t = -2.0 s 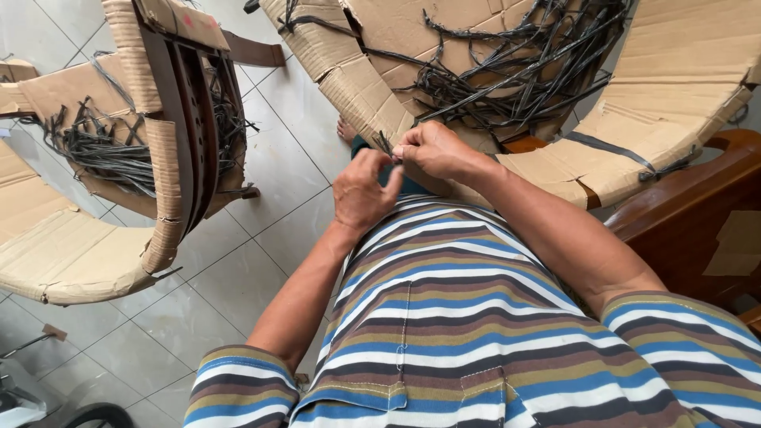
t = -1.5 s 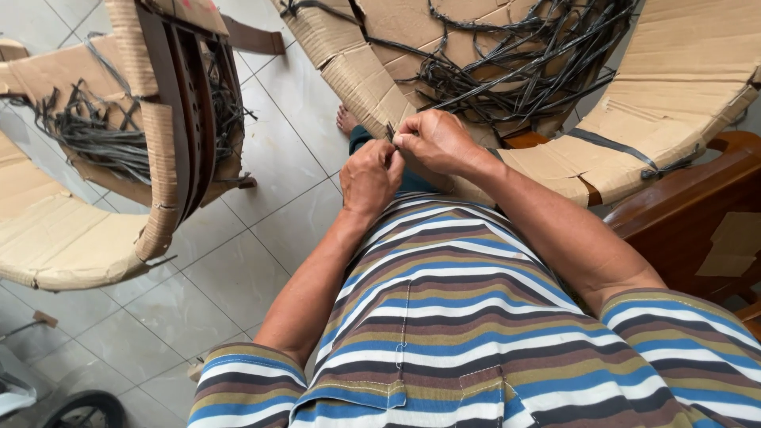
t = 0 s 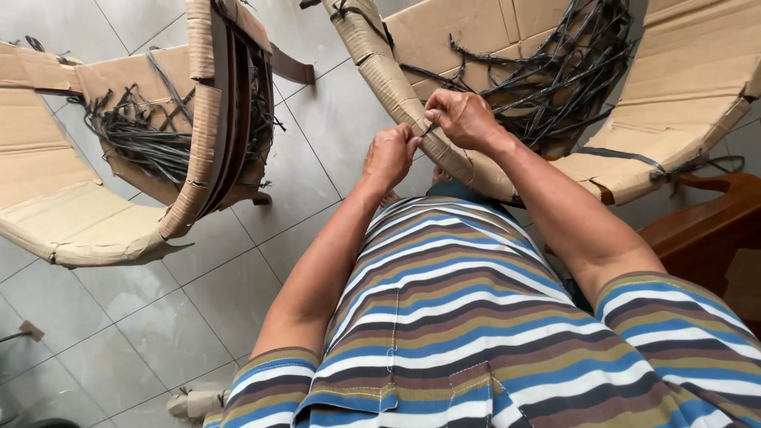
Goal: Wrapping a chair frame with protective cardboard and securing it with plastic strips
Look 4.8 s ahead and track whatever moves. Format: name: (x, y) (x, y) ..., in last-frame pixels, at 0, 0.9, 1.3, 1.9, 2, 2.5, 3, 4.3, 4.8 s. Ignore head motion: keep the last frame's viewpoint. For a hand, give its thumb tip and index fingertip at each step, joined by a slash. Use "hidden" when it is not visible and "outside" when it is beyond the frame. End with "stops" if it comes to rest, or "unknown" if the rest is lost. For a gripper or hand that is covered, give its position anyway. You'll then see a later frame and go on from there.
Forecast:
black plastic strip: (424, 131) (435, 120) (428, 114) (430, 121) (431, 122) (419, 117) (415, 118) (413, 122) (418, 125)
left hand: (419, 138)/(411, 145) (423, 118)/(424, 114) (428, 129)/(429, 124) (427, 120)/(427, 121) (425, 121)/(427, 122) (421, 116)/(422, 126) (416, 119)/(408, 109) (413, 131)/(409, 103) (413, 129)/(413, 129)
right hand: (427, 114)/(427, 111) (452, 113)/(454, 121) (434, 90)/(426, 103) (441, 111)/(440, 119) (440, 115)/(443, 121) (426, 126)/(419, 112) (424, 121)/(421, 119) (425, 124)/(419, 124) (424, 126)/(420, 132)

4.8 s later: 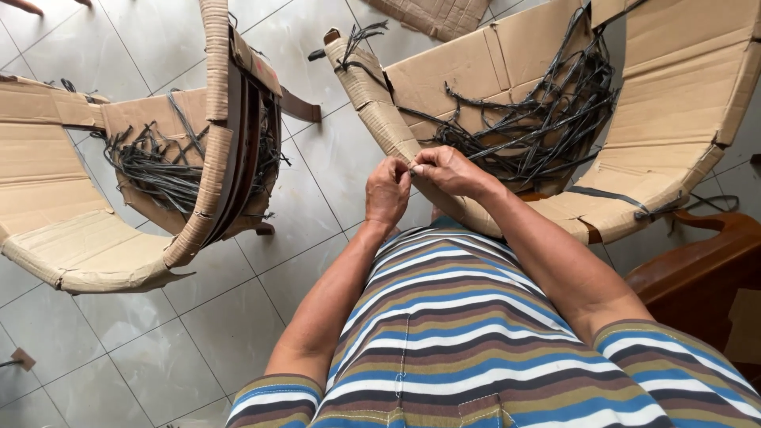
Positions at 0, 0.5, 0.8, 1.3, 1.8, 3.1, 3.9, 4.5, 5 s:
left hand: (405, 171)/(405, 171) (409, 173)/(409, 172) (415, 178)/(409, 175) (407, 177)/(406, 178) (405, 186)/(403, 187) (416, 177)/(413, 175) (392, 123)/(359, 121) (390, 120)/(356, 116) (391, 118)/(358, 113)
right hand: (415, 170)/(412, 174) (418, 168)/(416, 173) (417, 168)/(416, 172) (418, 167)/(415, 166) (427, 169)/(428, 169) (438, 166)/(440, 170) (493, 164)/(492, 158) (456, 132)/(456, 126) (489, 97)/(482, 89)

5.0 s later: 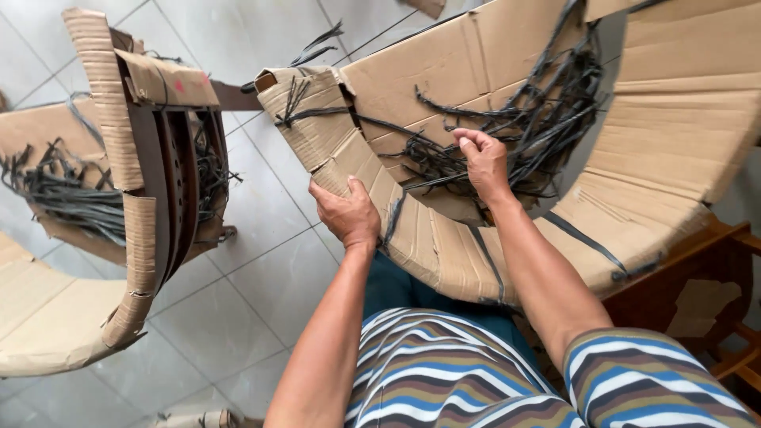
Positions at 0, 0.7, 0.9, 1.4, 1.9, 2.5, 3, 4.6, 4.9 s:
black plastic strip: (458, 140) (444, 290) (437, 309) (368, 331) (458, 280) (492, 304) (478, 303) (497, 274) (532, 254)
left hand: (350, 180)/(310, 175) (398, 293)/(408, 276) (390, 315)/(384, 283) (320, 300)/(336, 290) (313, 306)/(328, 297) (472, 302)/(466, 291) (431, 306)/(444, 315) outside outside
right hand: (463, 141)/(456, 130) (386, 314)/(386, 304) (378, 337)/(380, 331) (402, 357)/(394, 345) (624, 242)/(615, 251) (507, 304)/(498, 262) (515, 293)/(513, 296) (529, 266)/(523, 271) (541, 247)/(534, 252)

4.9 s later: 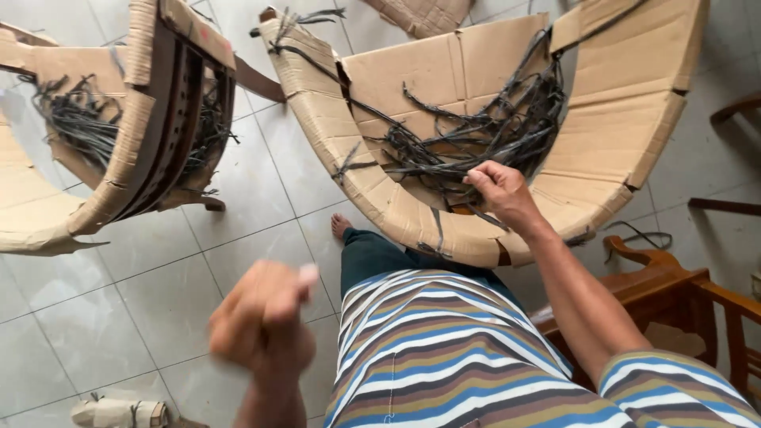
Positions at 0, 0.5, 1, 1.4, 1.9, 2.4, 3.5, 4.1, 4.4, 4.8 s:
black plastic strip: (464, 181) (448, 121) (359, 124) (360, 124) (349, 93) (324, 95) (296, 100) (290, 93) stops
left hand: (291, 273)/(306, 286) (300, 170)/(308, 174) (330, 124)/(329, 121) (339, 129)/(342, 136) (272, 123)/(271, 136) (277, 119)/(276, 133) (303, 107)/(304, 109) (299, 100)/(296, 112) stops
right hand: (471, 172)/(466, 182) (459, 113)/(456, 116) (364, 131)/(364, 132) (358, 122)/(359, 131) (385, 87)/(386, 101) (331, 99)/(333, 112) (296, 86)/(297, 93) (304, 82)/(307, 93) (305, 92)/(301, 83) (300, 91)/(293, 86)

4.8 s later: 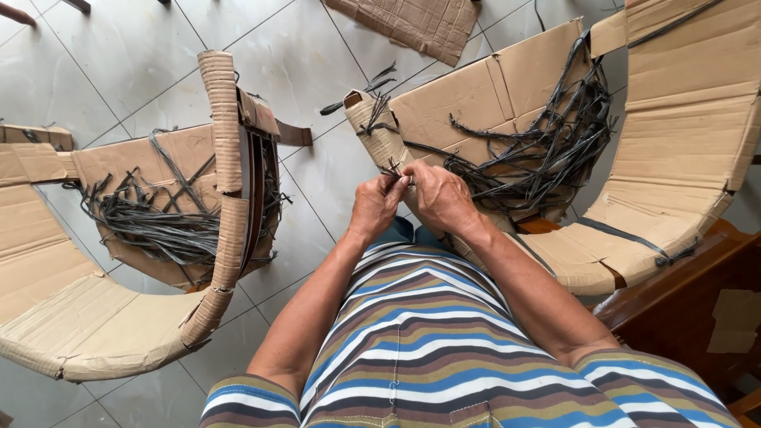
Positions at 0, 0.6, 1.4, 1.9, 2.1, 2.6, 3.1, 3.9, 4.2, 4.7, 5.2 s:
black plastic strip: (400, 175) (398, 182) (395, 181) (397, 182) (397, 183) (398, 184) (402, 193) (405, 194) stops
left hand: (407, 179)/(403, 192) (399, 172)/(396, 187) (394, 163)/(393, 177) (390, 176)/(385, 161) (404, 203)/(394, 194) (404, 202)/(396, 201) (403, 202)/(398, 206) (389, 209)/(388, 213) (396, 214)/(396, 216) (385, 199)/(387, 211) (400, 204)/(389, 195)
right hand: (417, 179)/(407, 175) (415, 182)/(413, 176) (399, 192)/(401, 192) (403, 192)/(403, 195) (402, 192)/(402, 198) (400, 191)/(399, 196) (402, 190)/(402, 195) (421, 176)/(421, 180) (422, 175)/(425, 182) stops

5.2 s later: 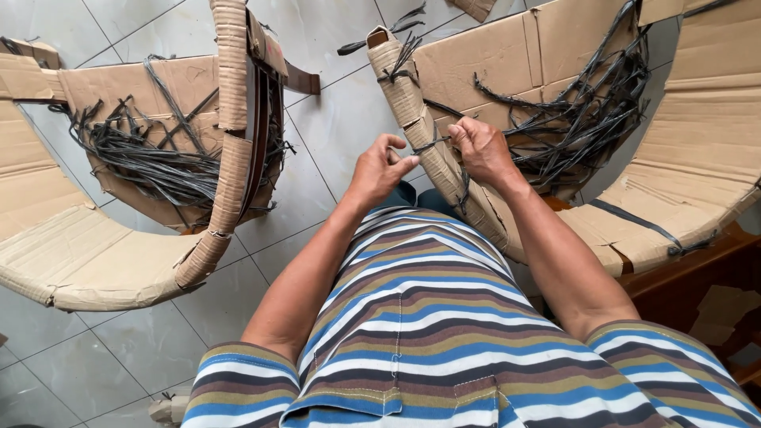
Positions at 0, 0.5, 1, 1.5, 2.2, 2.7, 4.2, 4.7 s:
black plastic strip: (427, 145) (431, 140) (439, 138) (442, 146) (444, 147) (441, 147) (440, 146) (438, 141)
left hand: (416, 160)/(404, 149) (411, 158)/(407, 166) (416, 136)/(425, 142) (416, 138)/(425, 144) (420, 146)/(427, 149) (422, 147)/(428, 150) (416, 153)/(405, 140) (423, 157)/(415, 153)
right hand: (449, 126)/(450, 142) (455, 127)/(455, 142) (457, 128)/(454, 148) (463, 142)/(460, 159) (465, 142)/(462, 161) (463, 144)/(459, 163) (466, 138)/(462, 157) (463, 126)/(461, 144)

